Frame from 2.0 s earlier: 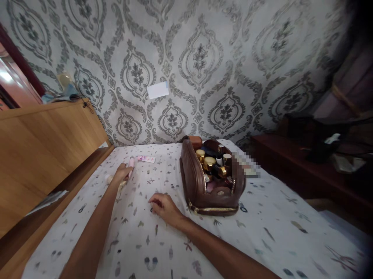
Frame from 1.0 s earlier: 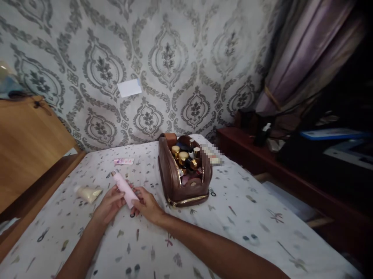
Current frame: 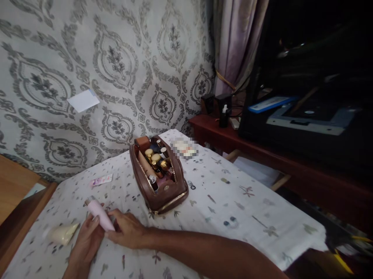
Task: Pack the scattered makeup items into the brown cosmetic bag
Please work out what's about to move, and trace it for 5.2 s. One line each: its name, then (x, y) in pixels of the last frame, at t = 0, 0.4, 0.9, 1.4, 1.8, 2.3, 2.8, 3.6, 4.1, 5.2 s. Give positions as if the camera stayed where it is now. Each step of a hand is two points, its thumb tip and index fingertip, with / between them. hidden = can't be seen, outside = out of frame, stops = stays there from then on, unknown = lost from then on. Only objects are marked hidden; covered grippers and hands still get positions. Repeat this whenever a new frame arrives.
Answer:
plain pink tube: (100, 215) (97, 212) (97, 215) (101, 215) (97, 214) (98, 226) (94, 233) stops
white and purple patterned tube: (102, 181) (102, 181) (102, 181) (102, 181) (102, 181) (102, 181) (102, 181) (95, 185) (103, 210) (103, 214)
left hand: (101, 215)/(101, 207) (98, 215)/(99, 206) (96, 213)/(100, 205) (94, 216)/(97, 205) (91, 214)/(93, 206) (97, 217)/(91, 206) (93, 191)/(93, 185) (92, 189)/(92, 186) (92, 222)/(97, 215) (80, 218)/(86, 218)
right hand: (104, 238)/(105, 216) (104, 235)/(104, 212) (104, 236)/(107, 211) (103, 234)/(105, 212) (101, 236)/(105, 215) (102, 238)/(103, 222) (104, 236)/(103, 223) (102, 233)/(105, 220) (108, 209)/(114, 200) (109, 208)/(113, 211)

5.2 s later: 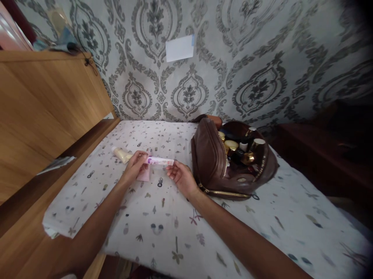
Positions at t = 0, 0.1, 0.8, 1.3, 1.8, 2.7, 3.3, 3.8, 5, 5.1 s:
white and purple patterned tube: (160, 161) (160, 161) (159, 163) (160, 160) (162, 161) (170, 169) (198, 166) (278, 194) (253, 159) (245, 159)
left hand: (147, 154)/(147, 156) (148, 155)/(147, 155) (146, 155)/(147, 153) (146, 156)/(146, 154) (151, 162)/(151, 156) (156, 170)/(156, 162) (177, 165)/(179, 158) (217, 169)/(227, 154) (220, 164)/(228, 156) (219, 164)/(227, 156)
right hand: (173, 161)/(170, 165) (174, 160)/(170, 163) (167, 166)/(169, 163) (169, 165)/(170, 163) (177, 162)/(176, 166) (183, 168)/(183, 172) (225, 168)/(219, 172) (357, 203)/(316, 202) (269, 153)/(266, 159) (262, 152)/(259, 158)

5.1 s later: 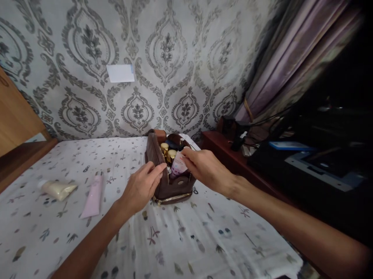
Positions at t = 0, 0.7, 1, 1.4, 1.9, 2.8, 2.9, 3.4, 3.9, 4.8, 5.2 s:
right hand: (185, 158)/(185, 162) (178, 160)/(177, 163) (180, 158)/(175, 155) (178, 158)/(171, 158) (180, 159)/(175, 159) (186, 161)/(182, 167) (183, 159)/(179, 164) (182, 156)/(177, 156) (180, 155)/(177, 156) (182, 156)/(180, 157) (182, 155)/(181, 158)

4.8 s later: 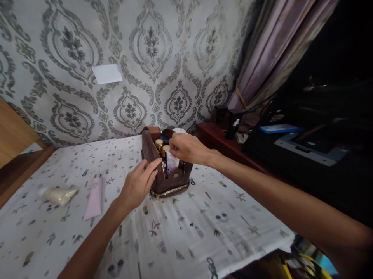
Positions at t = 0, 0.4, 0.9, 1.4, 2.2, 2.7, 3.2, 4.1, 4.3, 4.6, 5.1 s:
right hand: (174, 149)/(172, 151) (174, 149)/(174, 152) (172, 150)/(171, 153) (173, 152)/(171, 156) (177, 141)/(169, 143) (168, 150)/(164, 152) (165, 152)/(166, 154) (177, 152)/(170, 152) (174, 147)/(169, 150) (173, 147)/(168, 148) (175, 149)/(167, 152)

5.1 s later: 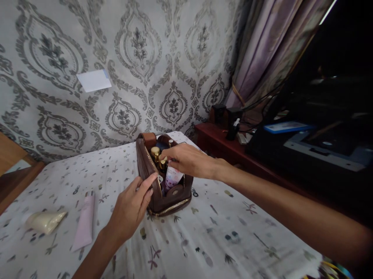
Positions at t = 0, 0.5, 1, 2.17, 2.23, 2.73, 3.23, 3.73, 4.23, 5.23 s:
cream tube with white cap: (45, 222) (45, 222) (45, 222) (45, 222) (45, 222) (49, 222) (47, 223) (87, 217) (110, 217) (111, 210)
left hand: (150, 189)/(157, 174) (150, 189)/(157, 174) (150, 189)/(157, 172) (87, 220)/(98, 207) (77, 221)/(88, 208) (33, 217)/(23, 210) (48, 212)/(32, 206) (85, 205)/(76, 191) (102, 201)/(104, 195) (89, 205)/(95, 199)
right hand: (171, 161)/(163, 164) (164, 160)/(155, 168) (166, 158)/(161, 165) (117, 246)/(111, 246) (114, 246)/(108, 245) (105, 237)/(102, 239) (109, 240)/(100, 242) (100, 240)/(101, 229) (106, 229)/(113, 223) (122, 204)/(114, 212)

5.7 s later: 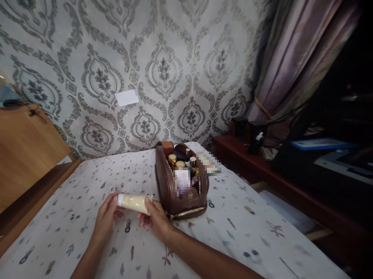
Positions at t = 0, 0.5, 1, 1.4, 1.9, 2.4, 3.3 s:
cream tube with white cap: (135, 203) (133, 204) (130, 204) (133, 202) (138, 200) (137, 197) (181, 163)
left hand: (118, 195)/(122, 195) (117, 195)/(122, 195) (114, 195)/(121, 192) (118, 187)/(125, 183) (126, 184)/(132, 179) (122, 185)/(126, 176) (155, 162)/(157, 149)
right hand: (148, 196)/(141, 204) (144, 198)/(139, 205) (137, 204)/(135, 204) (147, 195)/(137, 200) (150, 200)/(144, 208) (148, 198)/(143, 215) (191, 158)/(184, 165)

